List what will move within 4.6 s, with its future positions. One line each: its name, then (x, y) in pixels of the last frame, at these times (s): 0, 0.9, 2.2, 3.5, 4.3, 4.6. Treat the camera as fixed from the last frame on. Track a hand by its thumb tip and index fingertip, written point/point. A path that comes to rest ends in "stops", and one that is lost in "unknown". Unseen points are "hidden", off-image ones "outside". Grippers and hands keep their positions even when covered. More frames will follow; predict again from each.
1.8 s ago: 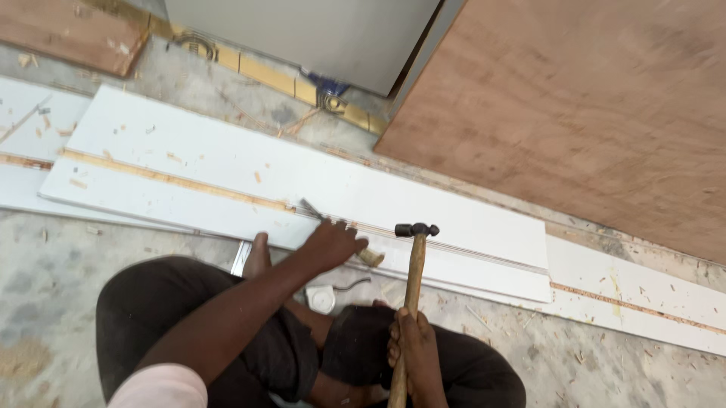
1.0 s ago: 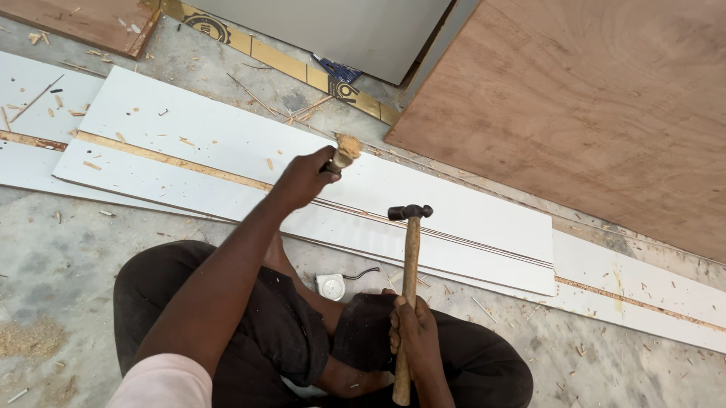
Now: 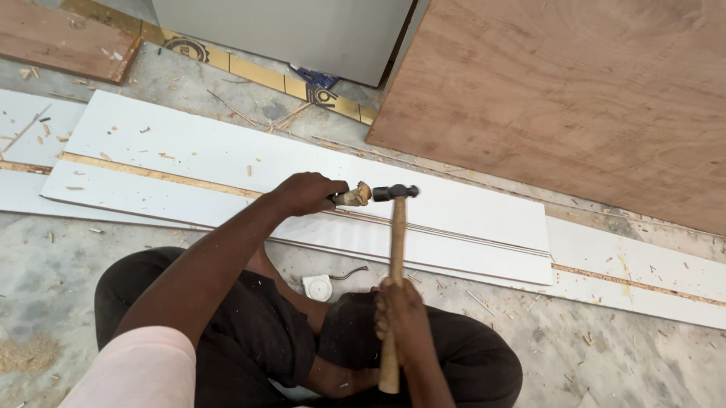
ball-peen hammer with wooden handle: (396, 266) (398, 274) (394, 271) (369, 230) (449, 197) (380, 244)
chisel with frayed wooden handle: (337, 199) (296, 168) (320, 179) (317, 180) (317, 184) (319, 178)
left hand: (332, 210)/(343, 196) (301, 173)/(301, 158) (323, 186)/(321, 175) (320, 186)/(319, 171) (319, 187)/(319, 171) (323, 191)/(323, 173)
right hand: (387, 280)/(384, 296) (392, 276)/(385, 290) (386, 278)/(382, 292) (358, 249)/(365, 266) (429, 240)/(425, 252) (365, 263)/(369, 278)

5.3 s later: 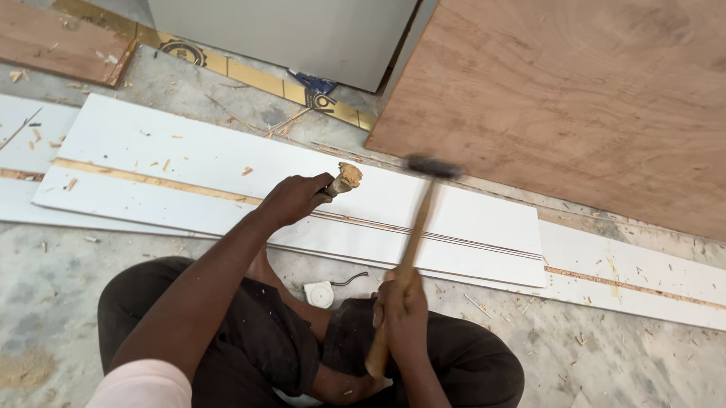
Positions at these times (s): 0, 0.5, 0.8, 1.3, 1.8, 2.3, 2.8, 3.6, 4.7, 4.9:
ball-peen hammer with wooden handle: (410, 252) (371, 285) (370, 286) (398, 265) (406, 262) (416, 270) (391, 271) (388, 273) stops
chisel with frayed wooden handle: (330, 190) (326, 177) (326, 179) (327, 182) (323, 185) (287, 158) (322, 184) (327, 187) (328, 185) (321, 182)
left hand: (329, 199)/(330, 184) (327, 185)/(322, 175) (327, 187)/(323, 177) (326, 190)/(324, 178) (325, 193)/(321, 183) (292, 168)/(288, 157) (324, 190)/(320, 181) (330, 193)/(329, 182) (328, 192)/(327, 182) (325, 188)/(323, 178)
right hand: (392, 272)/(389, 281) (362, 302)/(361, 316) (361, 302)/(360, 316) (387, 290)/(383, 301) (397, 276)/(391, 291) (404, 282)/(398, 295) (381, 285)/(377, 297) stops

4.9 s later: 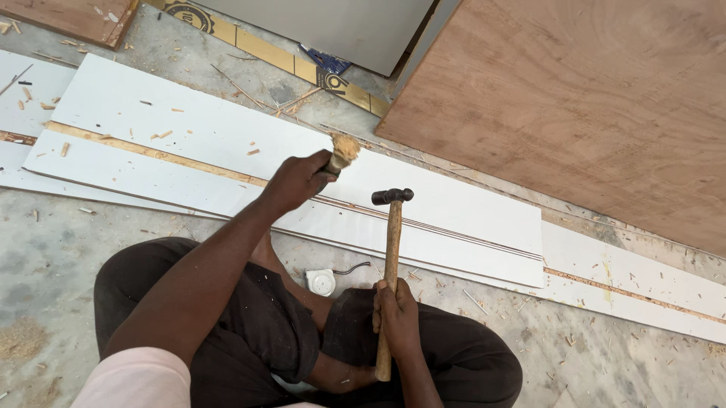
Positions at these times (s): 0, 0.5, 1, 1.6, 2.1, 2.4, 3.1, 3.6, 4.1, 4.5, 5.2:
ball-peen hammer with wooden handle: (391, 267) (399, 252) (403, 238) (417, 248) (407, 253) (394, 263) (412, 272) (406, 274) (406, 274) (436, 248) (416, 231)
chisel with frayed wooden handle: (330, 169) (336, 176) (338, 175) (335, 180) (332, 183) (337, 182) (323, 193) (326, 161) (324, 168) (325, 173) (326, 175)
left hand: (335, 176)/(333, 165) (340, 181)/(338, 167) (340, 181)/(340, 167) (332, 184)/(336, 171) (332, 185)/(333, 175) (336, 188)/(338, 176) (332, 202)/(342, 195) (331, 170)/(331, 159) (329, 176)/(330, 162) (327, 180)/(328, 173) (327, 184)/(327, 175)
right hand: (382, 280)/(379, 295) (388, 274)/(384, 284) (392, 258)/(393, 276) (408, 272)/(403, 280) (397, 272)/(396, 286) (387, 276)/(384, 286) (402, 280)/(395, 296) (397, 282)/(391, 293) (397, 281)/(392, 294) (421, 273)/(414, 283) (387, 262)/(386, 268)

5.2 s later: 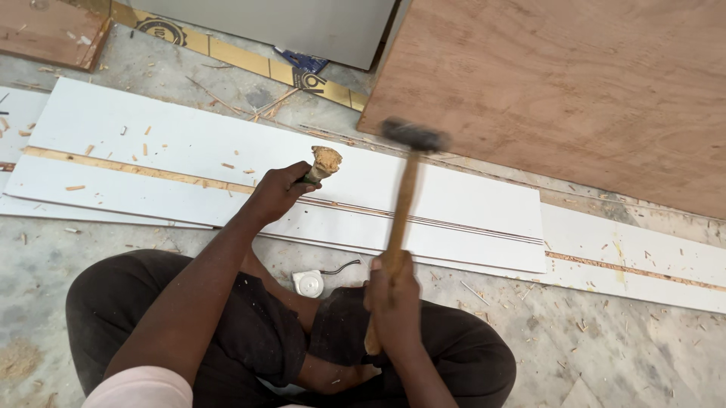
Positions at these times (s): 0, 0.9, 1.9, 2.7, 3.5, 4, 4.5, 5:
ball-peen hammer with wooden handle: (398, 227) (411, 255) (395, 256) (394, 257) (395, 241) (448, 212) (419, 231) (393, 244)
chisel with frayed wooden handle: (310, 179) (265, 154) (324, 180) (323, 180) (322, 181) (322, 180) (316, 177) (325, 179)
left hand: (311, 188)/(311, 179) (271, 168)/(269, 159) (326, 190)/(324, 180) (325, 188)/(322, 178) (323, 188)/(322, 178) (324, 187)/(319, 178) (317, 189)/(313, 179) (323, 192)/(321, 181)
right hand: (370, 260)/(372, 267) (396, 266)/(393, 280) (385, 267)/(383, 282) (383, 269)/(382, 283) (384, 268)/(381, 281) (427, 257)/(425, 267) (407, 262)/(404, 274) (383, 271)/(381, 284)

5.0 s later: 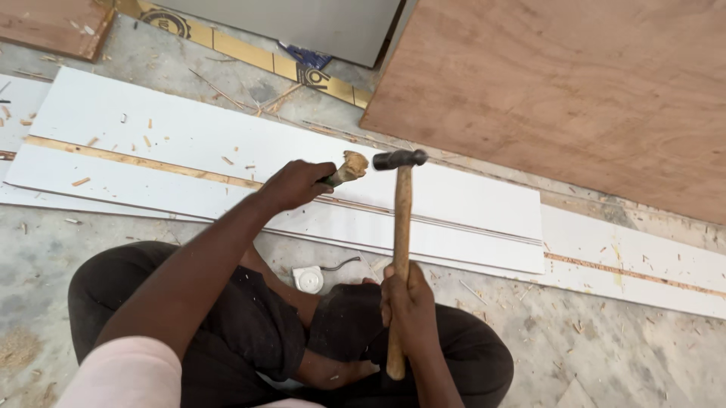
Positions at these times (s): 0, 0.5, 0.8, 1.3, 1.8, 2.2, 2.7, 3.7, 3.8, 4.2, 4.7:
ball-peen hammer with wooden handle: (400, 247) (412, 259) (398, 260) (399, 258) (376, 248) (381, 253) (436, 254) (388, 270) (388, 268) (387, 263) (343, 243)
chisel with frayed wooden handle: (332, 179) (344, 170) (329, 174) (317, 179) (320, 181) (322, 182) (333, 173) (305, 193) (267, 169) (121, 142) (274, 202)
left hand: (330, 192)/(329, 181) (341, 185)/(343, 173) (329, 185)/(327, 175) (320, 186)/(316, 178) (322, 188)/(320, 177) (325, 190)/(322, 179) (330, 187)/(329, 177) (300, 186)/(308, 184) (266, 172)/(276, 165) (128, 157)/(113, 138) (268, 209)/(277, 204)
right hand: (389, 274)/(387, 286) (401, 273)/(397, 287) (389, 274)/(385, 289) (390, 275)/(387, 291) (374, 269)/(377, 277) (379, 270)/(378, 280) (422, 268)/(415, 280) (376, 271)/(373, 283) (378, 268)/(376, 280) (379, 265)/(376, 273) (276, 218)/(270, 226)

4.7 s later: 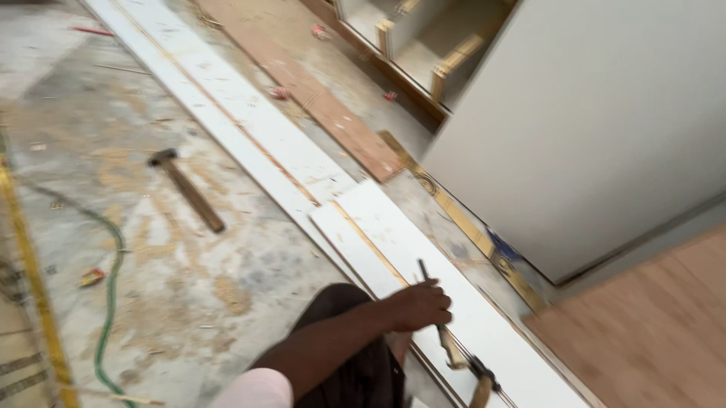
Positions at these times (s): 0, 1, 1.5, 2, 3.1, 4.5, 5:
ball-peen hammer with wooden handle: (481, 394) (429, 354) (443, 316) (373, 249) (344, 240) (343, 217) (352, 203)
chisel with frayed wooden handle: (439, 317) (383, 257) (400, 269) (346, 241) (255, 227) (314, 219) (336, 212)
left hand: (430, 319)/(441, 320) (395, 254)/(397, 256) (425, 270)/(414, 260) (364, 224)/(356, 219) (280, 214)/(275, 210) (348, 221)/(334, 219) (367, 226)/(353, 223)
right hand: (437, 331)/(426, 333) (414, 354)/(416, 361) (429, 323)/(434, 318) (358, 265)/(363, 265) (333, 241)/(333, 244) (329, 244)/(329, 233) (340, 235)/(335, 228)

